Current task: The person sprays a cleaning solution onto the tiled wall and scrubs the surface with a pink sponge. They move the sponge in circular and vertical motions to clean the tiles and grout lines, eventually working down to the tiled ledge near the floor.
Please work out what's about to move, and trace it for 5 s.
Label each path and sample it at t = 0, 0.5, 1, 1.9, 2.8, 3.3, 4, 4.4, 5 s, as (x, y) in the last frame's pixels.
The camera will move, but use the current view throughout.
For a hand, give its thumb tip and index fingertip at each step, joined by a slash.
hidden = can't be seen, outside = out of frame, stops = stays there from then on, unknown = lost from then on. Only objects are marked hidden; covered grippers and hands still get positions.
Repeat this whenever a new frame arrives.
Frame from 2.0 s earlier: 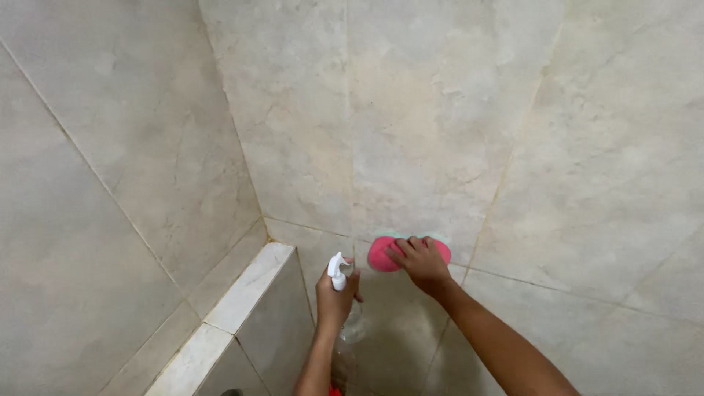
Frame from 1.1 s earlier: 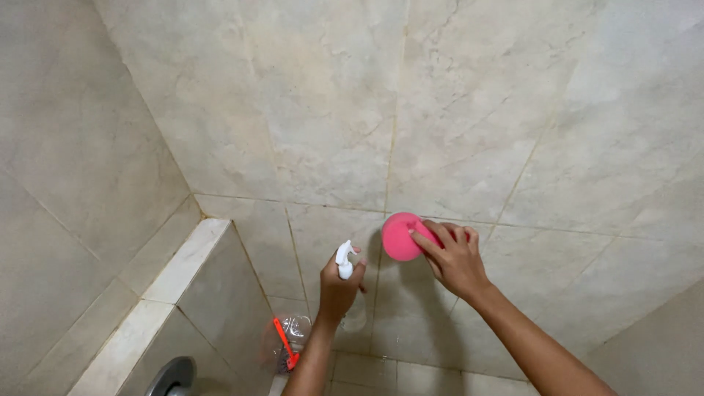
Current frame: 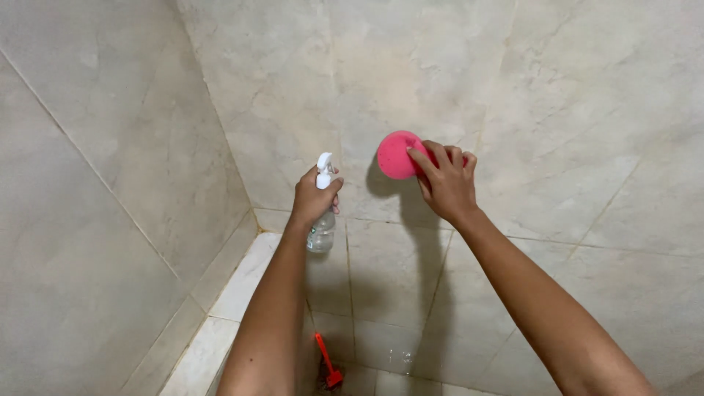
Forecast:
pink and mint sponge: (416, 158) (393, 153) (390, 149) (419, 128) (403, 106) (385, 169) (385, 117) (362, 126) (363, 219)
clear spray bottle with white trigger: (322, 206) (314, 205) (328, 198) (360, 174) (349, 204) (330, 220) (322, 225) (315, 231) (303, 245)
left hand: (341, 180)/(337, 174) (331, 184)/(330, 177) (343, 180)/(343, 176) (377, 157)/(377, 152) (370, 183)/(364, 182) (344, 199)/(343, 192) (338, 205)/(336, 198) (335, 216)/(330, 212) (320, 228)/(318, 219)
right hand: (420, 177)/(410, 150) (396, 168)/(386, 144) (395, 165)/(383, 141) (427, 145)/(417, 121) (411, 125)/(396, 99) (383, 177)/(368, 165) (389, 138)/(377, 111) (368, 142)/(357, 118) (366, 229)/(348, 215)

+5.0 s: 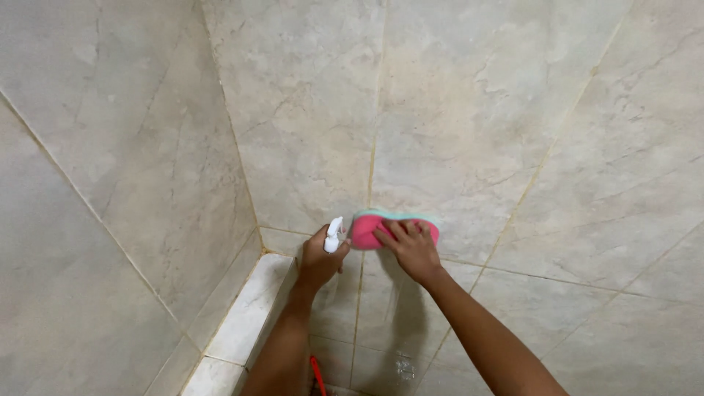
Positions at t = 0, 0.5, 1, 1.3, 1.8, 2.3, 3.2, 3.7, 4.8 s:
pink and mint sponge: (395, 231) (424, 182) (403, 163) (398, 235) (422, 225) (471, 135) (417, 248) (498, 137) (441, 240)
clear spray bottle with white trigger: (329, 261) (347, 272) (343, 279) (336, 284) (348, 291) (360, 283) (339, 298) (380, 276) (387, 278)
left hand: (350, 242)/(346, 231) (365, 248)/(360, 240) (360, 256)/(357, 247) (352, 261)/(349, 251) (365, 267)/(363, 257) (378, 259)/(372, 256) (357, 275)/(354, 266) (403, 255)/(400, 245) (406, 253)/(402, 244)
right hand: (397, 243)/(378, 226) (430, 193)/(414, 172) (403, 176)/(393, 154) (399, 249)/(381, 233) (428, 242)/(406, 216) (469, 157)/(464, 125) (420, 260)/(397, 240) (496, 158)/(489, 128) (439, 256)/(424, 238)

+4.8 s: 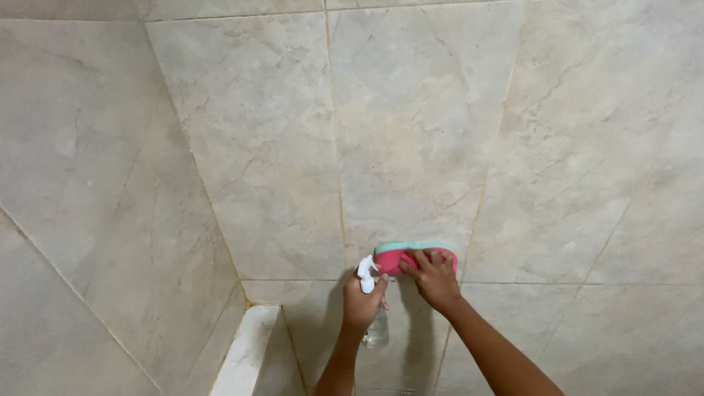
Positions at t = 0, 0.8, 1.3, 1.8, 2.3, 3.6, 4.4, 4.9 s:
pink and mint sponge: (416, 259) (509, 163) (509, 190) (506, 258) (532, 172) (372, 198) (344, 258) (405, 254)
clear spray bottle with white trigger: (372, 304) (420, 298) (451, 297) (461, 315) (480, 325) (345, 311) (322, 337) (360, 328)
left hand: (386, 277)/(381, 269) (434, 271)/(428, 261) (462, 269)/(453, 262) (470, 286)/(462, 278) (490, 297)/(480, 288) (352, 283)/(344, 276) (328, 308)/(323, 299) (369, 301)/(363, 293)
right hand: (417, 274)/(401, 259) (513, 180)/(504, 155) (505, 207)/(498, 184) (511, 269)/(486, 255) (530, 194)/(530, 164) (360, 211)/(352, 192) (347, 272)/(326, 258) (412, 266)/(387, 252)

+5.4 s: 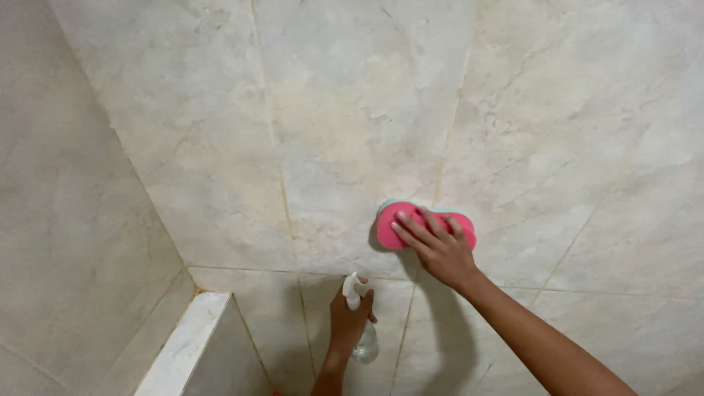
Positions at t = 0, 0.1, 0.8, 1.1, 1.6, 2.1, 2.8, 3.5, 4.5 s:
pink and mint sponge: (426, 228) (424, 228) (415, 221) (400, 221) (322, 212) (229, 212) (226, 211) (232, 211) (208, 147)
clear spray bottle with white trigger: (359, 319) (364, 318) (352, 317) (348, 314) (296, 313) (220, 328) (212, 330) (219, 326) (194, 302)
left hand: (371, 292)/(367, 282) (375, 292)/(369, 283) (360, 290)/(354, 280) (357, 287)/(351, 277) (304, 285)/(299, 277) (227, 299)/(221, 291) (221, 301)/(217, 293) (227, 297)/(222, 290) (203, 276)/(199, 268)
right hand: (419, 239)/(397, 222) (417, 238)/(394, 222) (402, 229)/(383, 208) (386, 229)/(366, 207) (309, 220)/(284, 197) (213, 229)/(183, 197) (204, 222)/(181, 203) (212, 216)/(184, 197) (213, 161)/(188, 131)

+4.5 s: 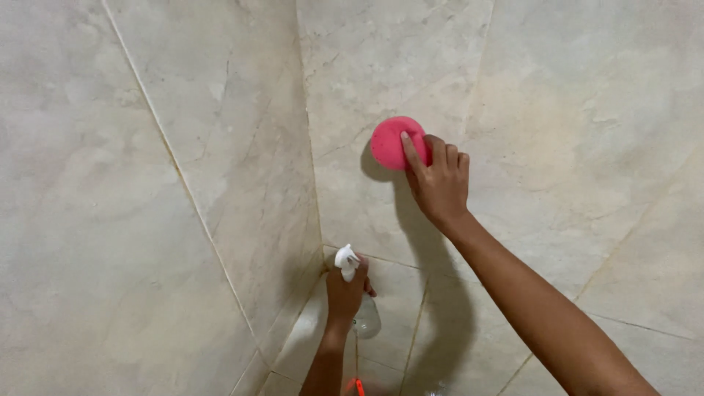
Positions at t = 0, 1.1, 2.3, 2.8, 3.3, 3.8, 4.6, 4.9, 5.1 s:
pink and mint sponge: (414, 150) (378, 266) (443, 305) (552, 236) (574, 237) (560, 340) outside (656, 330) (638, 350)
clear spray bottle with white trigger: (356, 293) (336, 330) (396, 346) (457, 356) (497, 368) (527, 375) (595, 372) (594, 380) (598, 385)
left hand: (368, 270)/(362, 261) (344, 301)/(341, 293) (413, 318)/(410, 315) (478, 332)/(474, 320) (517, 339)/(508, 335) (544, 346)/(535, 349) (616, 350)/(606, 345) (616, 352)/(605, 344) (621, 357)/(609, 342)
right hand: (409, 163)/(404, 133) (379, 277)/(363, 256) (443, 318)/(425, 297) (557, 248)/(547, 222) (560, 255)/(566, 229) (555, 353)/(541, 329) outside (647, 342)/(635, 320) (637, 365)/(618, 343)

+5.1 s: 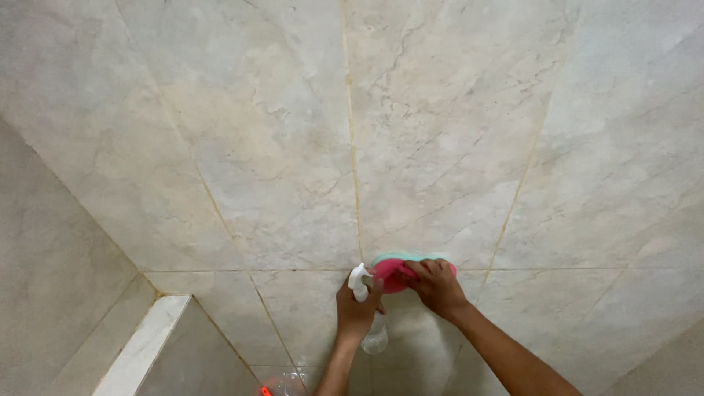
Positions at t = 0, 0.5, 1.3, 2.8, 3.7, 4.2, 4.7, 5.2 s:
pink and mint sponge: (412, 272) (469, 168) (449, 258) (467, 242) (536, 183) (535, 181) (533, 183) (541, 269)
clear spray bottle with white trigger: (366, 309) (404, 292) (409, 304) (426, 304) (428, 362) (469, 366) (497, 320) (527, 329)
left hand: (380, 281)/(375, 272) (422, 264)/(416, 270) (421, 279)/(418, 278) (439, 279)/(434, 270) (450, 335)/(444, 322) (490, 337)/(482, 323) (512, 287)/(505, 293) (539, 296)/(528, 286)
right hand: (415, 283)/(397, 270) (468, 184)/(461, 158) (444, 268)/(435, 255) (466, 258)/(459, 239) (521, 200)/(523, 166) (518, 199)/(521, 169) (522, 206)/(519, 173) (543, 275)/(521, 262)

